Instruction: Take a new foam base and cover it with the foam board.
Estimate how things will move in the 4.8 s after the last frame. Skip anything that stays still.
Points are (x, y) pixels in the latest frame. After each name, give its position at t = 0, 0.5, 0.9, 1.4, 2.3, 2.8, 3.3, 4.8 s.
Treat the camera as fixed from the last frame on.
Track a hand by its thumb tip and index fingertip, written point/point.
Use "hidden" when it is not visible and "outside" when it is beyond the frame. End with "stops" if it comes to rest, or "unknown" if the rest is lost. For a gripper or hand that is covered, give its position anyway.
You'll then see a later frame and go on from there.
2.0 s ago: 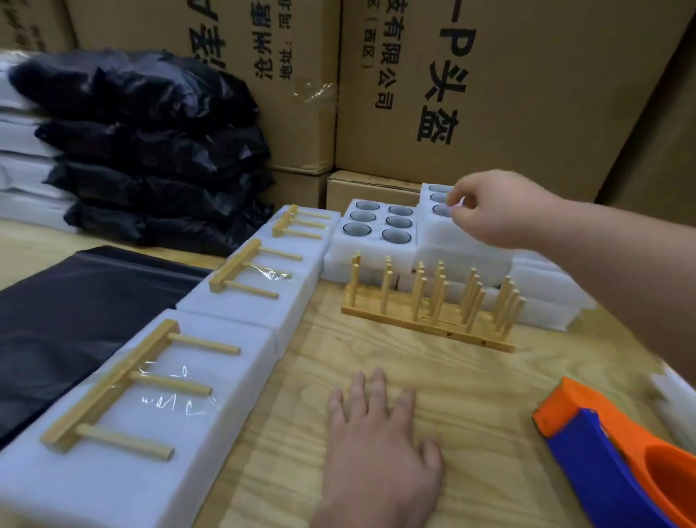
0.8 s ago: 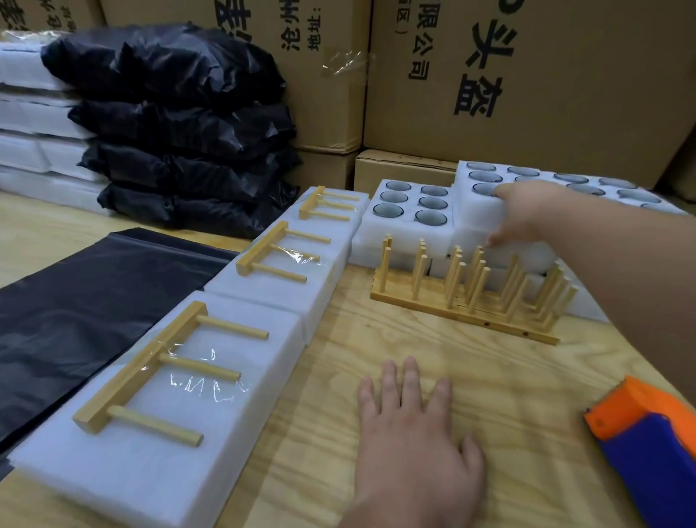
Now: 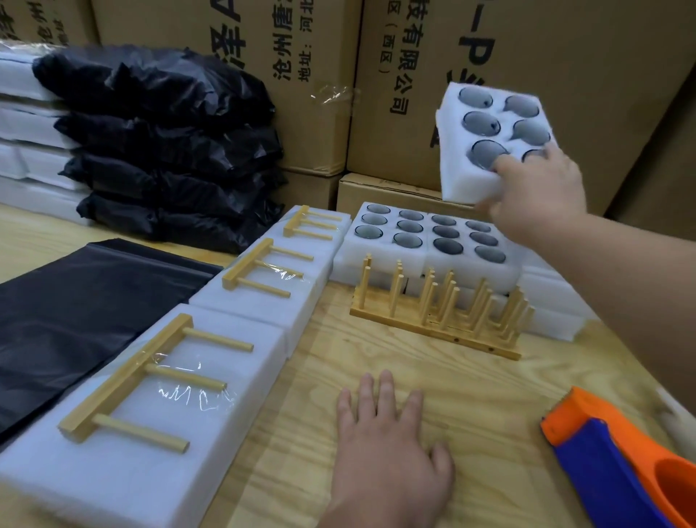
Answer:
white foam block with six glass cups: (495, 139) (496, 203) (508, 335) (475, 463) (464, 494) outside outside (474, 519)
left hand: (440, 440)/(415, 376) (443, 437)/(420, 380) (440, 425)/(418, 387) (390, 394)/(403, 369) (392, 379)/(395, 356) (415, 398)/(416, 365) (393, 393)/(402, 377) (400, 398)/(415, 384)
right hand: (486, 200)/(499, 179) (488, 299)/(510, 259) (501, 464)/(527, 400) outside/(481, 517) (591, 479)/(559, 450) (574, 489)/(553, 446) (572, 498)/(542, 458) outside

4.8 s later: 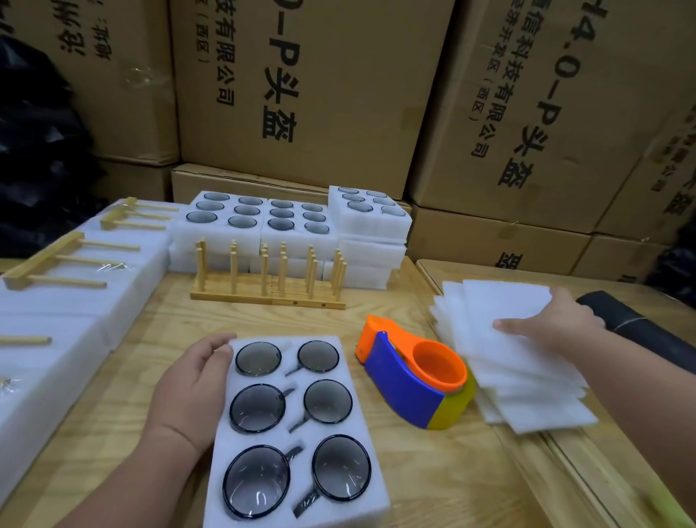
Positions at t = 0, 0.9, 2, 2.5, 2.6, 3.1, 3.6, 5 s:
white foam block with six glass cups: (294, 427) (298, 431) (298, 523) (289, 520) (289, 520) (289, 520) outside (278, 484)
thin white foam sheet: (517, 327) (425, 290) (305, 392) (301, 388) (302, 392) (300, 401) (293, 413) (279, 384)
left hand: (222, 349)/(239, 338) (219, 349)/(240, 335) (205, 355)/(237, 341) (202, 358)/(230, 331) (205, 356)/(233, 331) (198, 356)/(230, 332) (210, 357)/(226, 326) (202, 351)/(209, 322)
right hand: (492, 323)/(549, 301) (479, 260)/(460, 263) (355, 362)/(351, 339) (354, 360)/(357, 363) (355, 361)/(356, 361) (363, 364)/(351, 362) (356, 357)/(332, 344) (332, 335)/(316, 324)

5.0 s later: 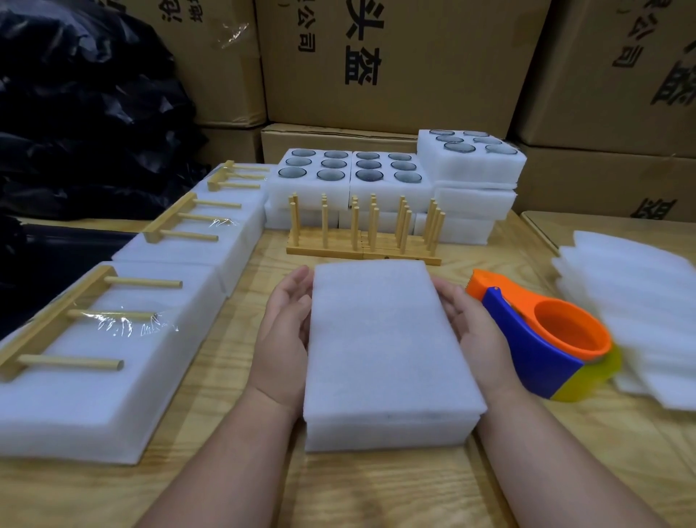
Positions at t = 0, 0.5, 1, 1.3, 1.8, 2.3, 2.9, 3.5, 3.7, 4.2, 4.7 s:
white foam block with six glass cups: (389, 433) (387, 446) (392, 450) stops
thin white foam sheet: (383, 335) (385, 346) (386, 350) (392, 352) (390, 357) (386, 351) stops
left hand: (306, 299)/(310, 272) (316, 315)/(317, 277) (343, 283)/(357, 236) (439, 327)/(421, 278) (445, 296)/(439, 248) (335, 255)/(341, 237) (328, 281)/(333, 255) (325, 290)/(330, 258) (311, 280)/(312, 258) (273, 279)/(286, 262) (283, 278)/(292, 263)
right hand: (440, 288)/(420, 276) (438, 314)/(428, 287) (436, 320)/(434, 287) (437, 321)/(433, 290) (439, 309)/(436, 287) (434, 324)/(424, 287) (442, 326)/(428, 288) (441, 327)/(432, 287) (442, 320)/(437, 285) (461, 312)/(446, 299) (495, 320)/(477, 318)

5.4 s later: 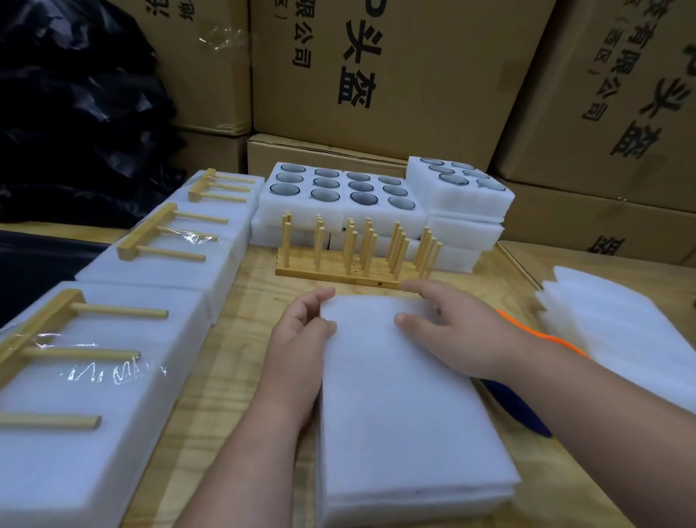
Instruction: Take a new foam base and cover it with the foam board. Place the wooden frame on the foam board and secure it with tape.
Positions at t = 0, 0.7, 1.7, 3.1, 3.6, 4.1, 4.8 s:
thin white foam sheet: (402, 392) (408, 395) (405, 385) (417, 398) stops
wooden three-peg frame: (396, 270) (396, 270) (398, 273) (416, 305) (398, 346) (394, 364) (409, 367)
left hand: (331, 333)/(339, 293) (335, 333)/(345, 295) (338, 331)/(347, 298) (336, 331)/(345, 298) (332, 337)/(345, 299) (330, 338)/(345, 300) (346, 343)/(363, 300)
right hand: (399, 314)/(398, 282) (416, 264)/(411, 255) (413, 239)/(399, 242) (453, 270)/(451, 269) (450, 334)/(439, 336) (435, 361)/(431, 355) (441, 374)/(434, 373)

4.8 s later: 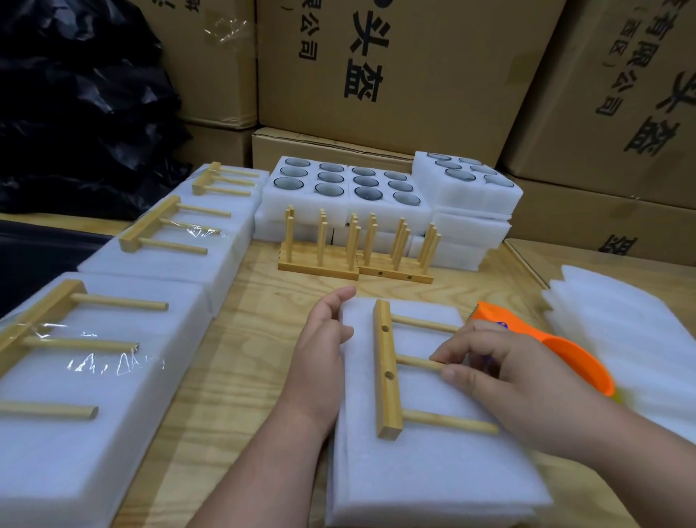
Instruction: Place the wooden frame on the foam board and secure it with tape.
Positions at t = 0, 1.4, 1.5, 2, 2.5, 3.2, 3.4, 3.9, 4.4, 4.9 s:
orange and blue tape dispenser: (546, 357) (546, 357) (546, 357) (542, 367) (563, 209) (546, 195) (555, 177) (536, 207) (518, 236) (483, 261)
left hand: (346, 339)/(364, 296) (351, 344)/(362, 297) (351, 344)/(362, 296) (349, 345)/(362, 298) (349, 348)/(360, 301) (503, 285)/(443, 174) (502, 297)/(442, 166) (392, 177)/(402, 186) (374, 215)/(382, 226) (358, 223)/(382, 236)
right hand: (442, 372)/(434, 371) (515, 350)/(543, 354) (509, 361)/(542, 354) (511, 377)/(549, 387) (592, 192)/(552, 177) (531, 200)/(485, 196) (539, 199)/(479, 198) unknown

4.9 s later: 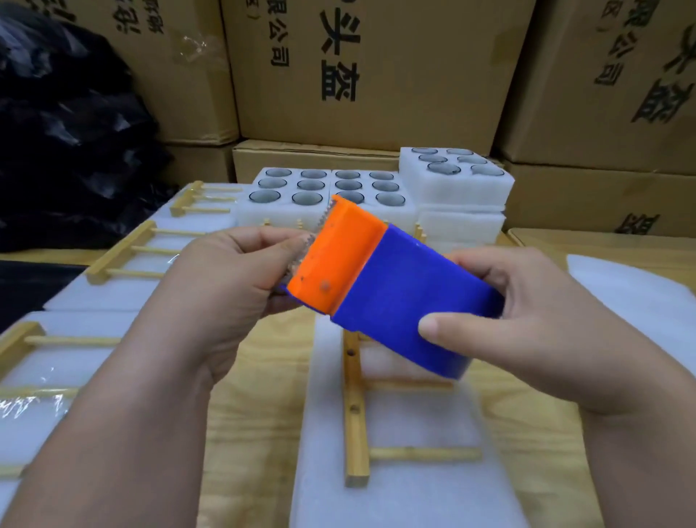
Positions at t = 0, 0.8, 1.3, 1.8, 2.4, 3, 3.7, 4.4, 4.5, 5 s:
orange and blue tape dispenser: (394, 288) (443, 289) (589, 287) (527, 252) (467, 222) (498, 230) (506, 242) (523, 267) (527, 271) (542, 333)
left hand: (305, 239)/(324, 253) (299, 273)/(292, 268) (133, 305)/(140, 328) (264, 403)/(268, 417) (287, 439)/(298, 454) (300, 392)/(291, 377) (339, 459)/(289, 383) (403, 424)/(380, 325) (403, 419)/(382, 322) (403, 407)/(372, 317)
right hand: (423, 329)/(417, 308) (489, 196)/(466, 235) (579, 141)/(556, 229) (402, 167)/(486, 202) (314, 164)/(396, 171) (356, 177)/(434, 182) (377, 182)/(450, 190) (409, 198)/(477, 209) (418, 203)/(485, 213) (467, 271)/(526, 281)

